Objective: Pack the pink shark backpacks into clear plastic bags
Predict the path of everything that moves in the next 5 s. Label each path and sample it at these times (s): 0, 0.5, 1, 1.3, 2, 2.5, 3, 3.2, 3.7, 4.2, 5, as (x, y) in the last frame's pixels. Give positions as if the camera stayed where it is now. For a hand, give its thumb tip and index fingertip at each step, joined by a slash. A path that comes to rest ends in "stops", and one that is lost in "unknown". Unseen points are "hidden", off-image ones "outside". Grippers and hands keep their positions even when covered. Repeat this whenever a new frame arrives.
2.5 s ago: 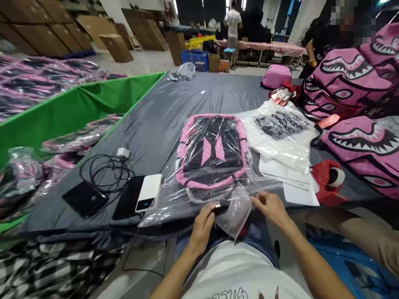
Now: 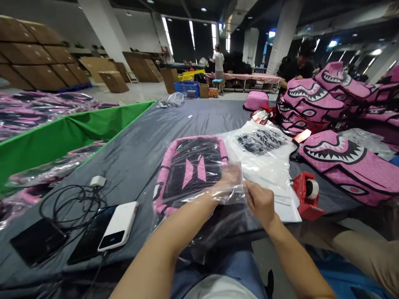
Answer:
clear plastic bag: (196, 189) (197, 194) (199, 195) (196, 193) (201, 195) (197, 189) (196, 187) (197, 184) (196, 187) (196, 185) (189, 186)
left hand: (242, 174)/(239, 170) (227, 248)/(234, 241) (128, 280)/(123, 296) (98, 296)/(109, 291) (127, 247)/(126, 254) (131, 258)/(127, 248) (111, 250)/(126, 243) (119, 235)/(131, 232) (188, 224)/(181, 221) (179, 213)/(176, 220) (183, 215)/(175, 222)
right hand: (245, 189)/(240, 184) (264, 227)/(265, 232) (266, 240)/(274, 244) (271, 233)/(274, 235) (251, 210)/(255, 210) (255, 223)/(259, 215) (254, 205)/(256, 205) (253, 201)/(257, 203) (256, 202)/(259, 204) (258, 202)/(259, 204) (330, 196)/(333, 205)

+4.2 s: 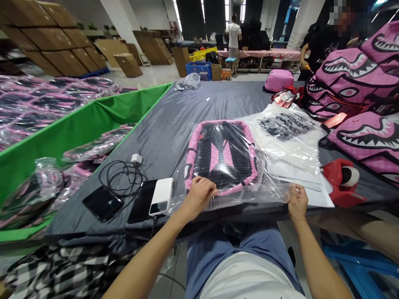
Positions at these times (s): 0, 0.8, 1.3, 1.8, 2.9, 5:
left hand: (218, 188)/(214, 194) (223, 190)/(213, 196) (226, 191)/(214, 197) (224, 191)/(213, 196) (220, 188)/(216, 193) (198, 191)/(194, 195)
right hand: (292, 185)/(291, 187) (375, 184)/(377, 194) (354, 186)/(359, 196) (326, 189)/(328, 203) (243, 200)/(229, 193) (307, 183)/(309, 195)

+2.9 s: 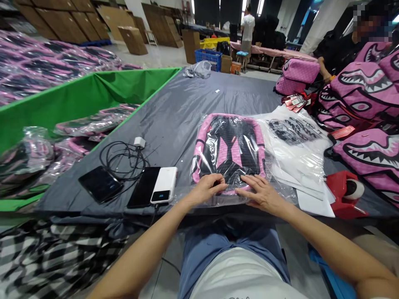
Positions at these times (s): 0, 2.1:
left hand: (227, 185)/(222, 189) (206, 185)/(199, 188)
right hand: (248, 200)/(235, 191) (316, 192)/(315, 204)

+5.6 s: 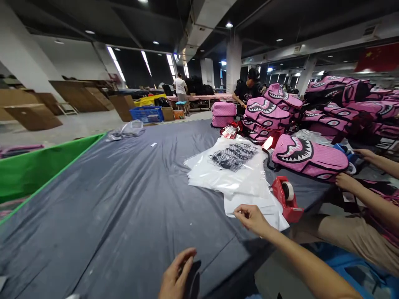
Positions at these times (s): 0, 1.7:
left hand: (193, 253)/(195, 250) (216, 201)/(215, 199)
right hand: (232, 217)/(233, 221) (235, 104)/(240, 107)

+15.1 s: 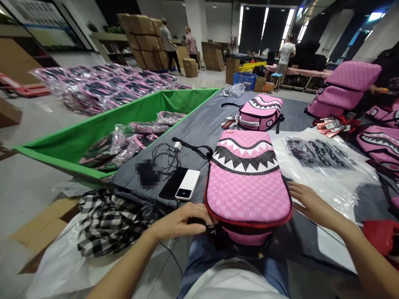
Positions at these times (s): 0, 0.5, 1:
pink shark backpack with red zipper: (247, 181) (255, 170) (252, 170)
left hand: (209, 218)/(213, 221) (217, 166)/(224, 165) (220, 159)/(224, 167)

